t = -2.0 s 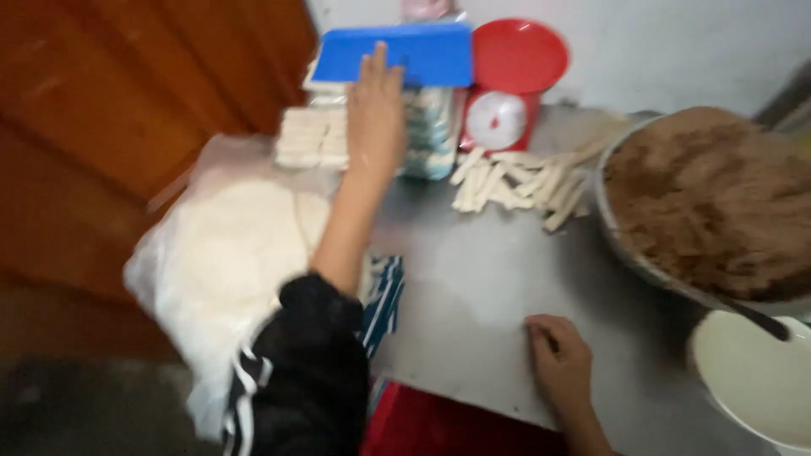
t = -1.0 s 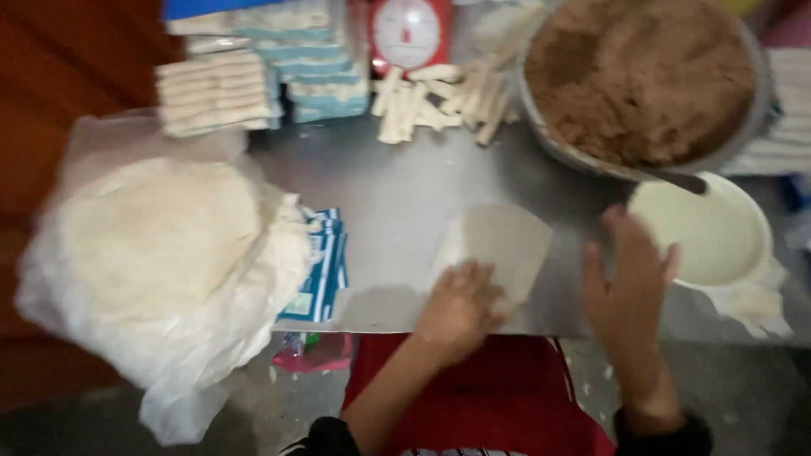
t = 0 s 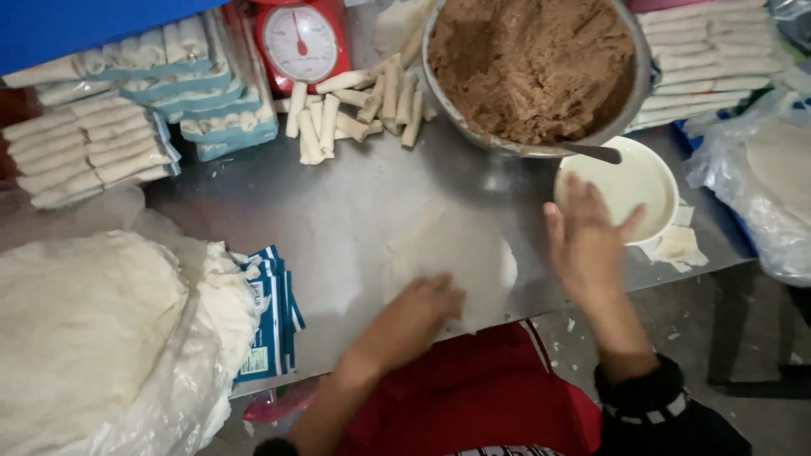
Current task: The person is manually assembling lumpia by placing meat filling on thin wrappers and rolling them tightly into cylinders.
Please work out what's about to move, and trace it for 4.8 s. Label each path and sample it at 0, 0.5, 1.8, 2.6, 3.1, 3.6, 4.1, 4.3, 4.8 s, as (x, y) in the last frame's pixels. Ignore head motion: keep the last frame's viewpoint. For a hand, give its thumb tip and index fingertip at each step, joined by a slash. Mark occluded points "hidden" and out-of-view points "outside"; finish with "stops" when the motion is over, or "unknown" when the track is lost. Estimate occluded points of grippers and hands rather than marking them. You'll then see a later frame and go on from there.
thin lumpia wrapper (roll): (452, 266) (439, 283) (444, 278) (445, 281) (432, 254) (444, 267) (459, 262) (463, 262) (471, 254)
metal fork: (583, 149) (583, 149) (597, 125) (511, 245) (585, 148) stops
left hand: (446, 316)/(465, 315) (436, 344)/(465, 332) (433, 343)/(457, 321) (449, 339)/(446, 341) (445, 281)/(445, 283) (414, 312)/(421, 297) (444, 316)/(459, 294) (444, 305)/(453, 285) (444, 302)/(457, 281)
right hand: (548, 208)/(571, 178) (438, 258)/(422, 232) (670, 128)/(620, 115) (552, 274)/(536, 261) (472, 259)/(467, 257) (498, 298)/(483, 287) (477, 306)/(462, 298) (502, 302)/(487, 279) (496, 274)/(507, 290)

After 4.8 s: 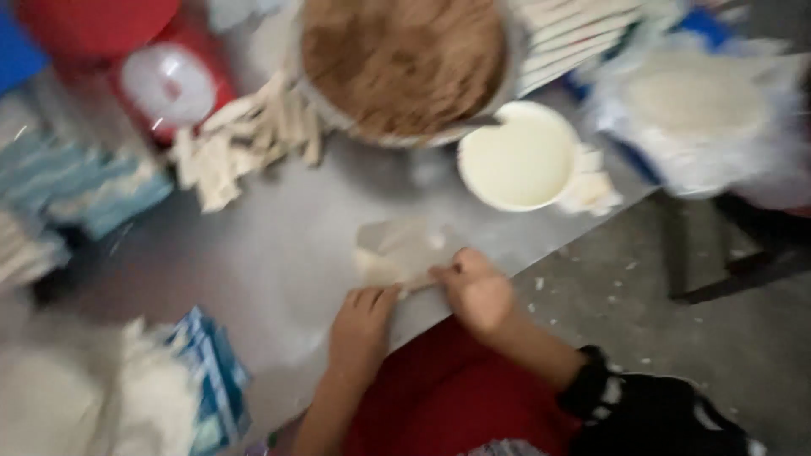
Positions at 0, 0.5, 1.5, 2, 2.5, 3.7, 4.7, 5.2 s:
thin lumpia wrapper (roll): (405, 256) (386, 267) (391, 271) (392, 248) (387, 249) (386, 247) hidden hidden
right hand: (435, 268)/(452, 280) (416, 300)/(401, 287) (425, 309)/(413, 311) (405, 281)/(409, 286) (412, 281)/(383, 276) (386, 241)/(384, 239) (396, 234)/(397, 208) (390, 234)/(392, 209)

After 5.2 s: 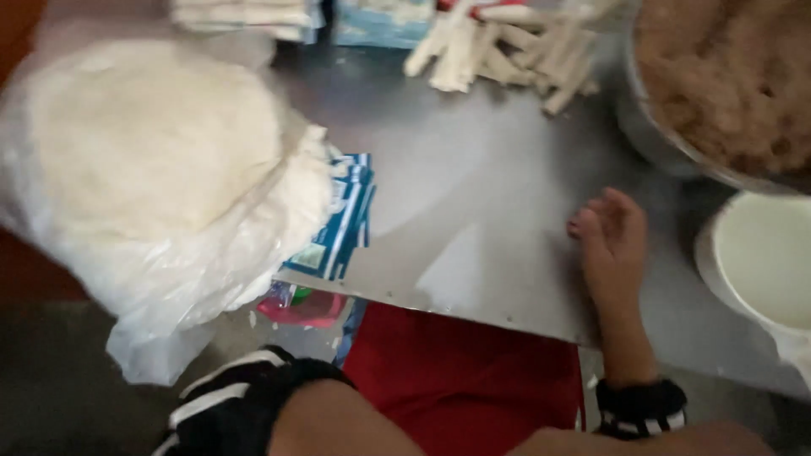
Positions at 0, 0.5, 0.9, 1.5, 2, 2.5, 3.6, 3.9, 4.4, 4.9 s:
thick stack of round wrappers: (152, 133) (152, 133) (162, 124) (496, 243) (473, 238) (509, 230) (318, 212) (368, 114) (417, 195) (418, 200)
torn thin wrapper: hidden hidden hidden hidden hidden (534, 289) (507, 255) (511, 271) (495, 270) (718, 383)
right hand: (583, 215)/(606, 194) (595, 218)/(605, 201) (578, 223)/(573, 217) (546, 277)/(541, 269) (528, 286)/(514, 285) (563, 276)/(560, 285) (517, 256)/(503, 244) (538, 273)/(547, 241) (518, 262)/(525, 233) outside

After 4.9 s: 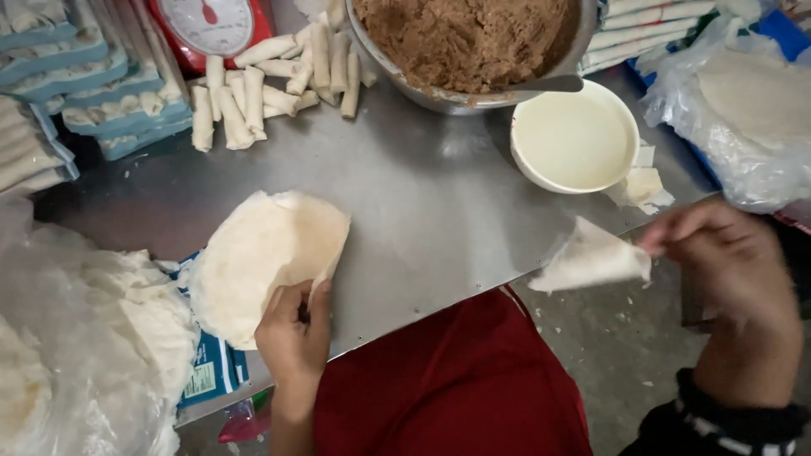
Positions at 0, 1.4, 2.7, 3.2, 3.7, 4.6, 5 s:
thick stack of round wrappers: (269, 263) (282, 259) (244, 303) (41, 277) (26, 148) (205, 238) (205, 238)
torn thin wrapper: (589, 260) (638, 174) (636, 197) stops
thin stack of round wrappers: hidden hidden (439, 250) (407, 250) (405, 249) (414, 256) (408, 287)
left hand: (322, 285)/(318, 289) (334, 303)/(328, 303) (134, 339)/(160, 311) outside outside (375, 281)/(382, 268) (370, 269)/(359, 251)
right hand: (664, 230)/(668, 232) (598, 199)/(630, 163) (449, 234)/(447, 237) (463, 257)/(451, 250) (475, 274)/(471, 270) (457, 256)/(457, 244) (452, 253)/(444, 261)

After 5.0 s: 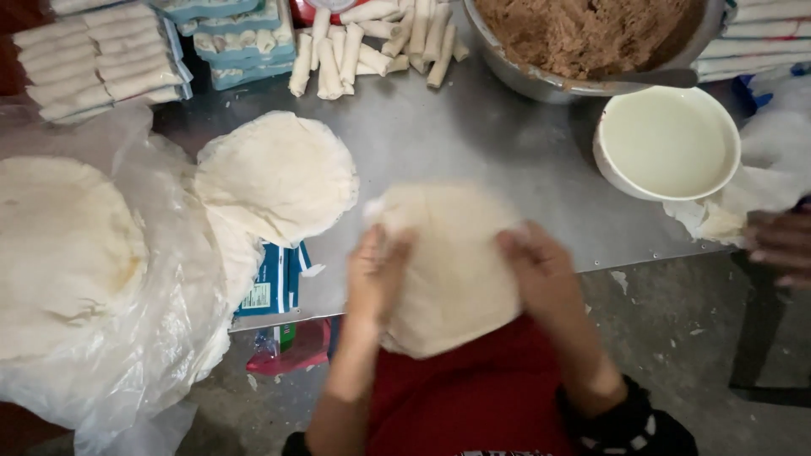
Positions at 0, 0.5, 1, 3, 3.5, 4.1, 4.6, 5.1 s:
metal fork: (649, 77) (649, 77) (649, 77) (649, 77) (649, 77) (674, 64) (691, 56) (540, 241)
thin stack of round wrappers: (446, 266) (592, 171) (302, 177) stops
thin lumpia wrapper (roll): hidden (263, 317) (425, 209) (450, 222) (448, 231) (456, 228) (453, 227) (446, 222)
left hand: (418, 235)/(410, 217) (259, 294)/(258, 258) (353, 249)/(392, 229) (456, 297)/(463, 288) (451, 295)/(467, 287) (453, 298)/(469, 289) (449, 300)/(469, 289) (446, 283)/(444, 296)
right hand: (502, 235)/(491, 243) (643, 157)/(645, 130) (476, 197)/(446, 190) (588, 181)/(615, 133) (471, 191)/(460, 164) (799, 55)/(777, 11) (761, 58)/(719, 41) (598, 234)/(579, 235)

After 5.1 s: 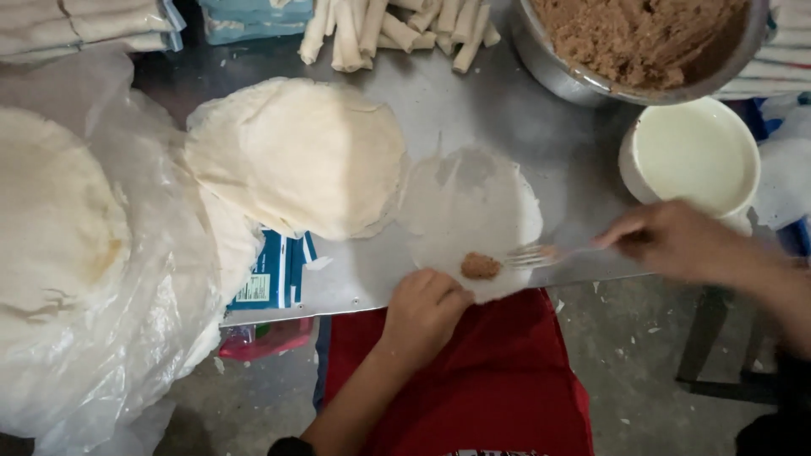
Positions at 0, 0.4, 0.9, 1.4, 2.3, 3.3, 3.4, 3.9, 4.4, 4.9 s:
metal fork: (570, 251) (630, 193) (726, 100) stops
thin stack of round wrappers: (314, 158) (314, 158) (314, 158) (314, 158) (314, 158) (314, 158) (314, 158) (314, 158) (314, 158) (306, 140)
thin lumpia wrapper (roll): (471, 222) (475, 204) (469, 206) (472, 202) (477, 189) (474, 168) (475, 163) (481, 141) (485, 115) hidden
left hand: (466, 286)/(463, 300) (477, 233)/(477, 239) (436, 251)/(445, 249) (461, 257)/(467, 244) (456, 203)/(465, 204) (455, 161)/(459, 163) (451, 152)/(462, 157) (455, 158)/(466, 131) (457, 130)/(458, 131) (360, 171)/(358, 152)
right hand: (619, 246)/(597, 245) (671, 117)/(657, 121) (518, 248)/(503, 242) (502, 249)/(487, 241) (488, 203)/(494, 202) (487, 161)/(486, 162) (487, 156)/(484, 154) (494, 130)/(485, 127) (509, 151)/(515, 132) (532, 139)/(516, 137)

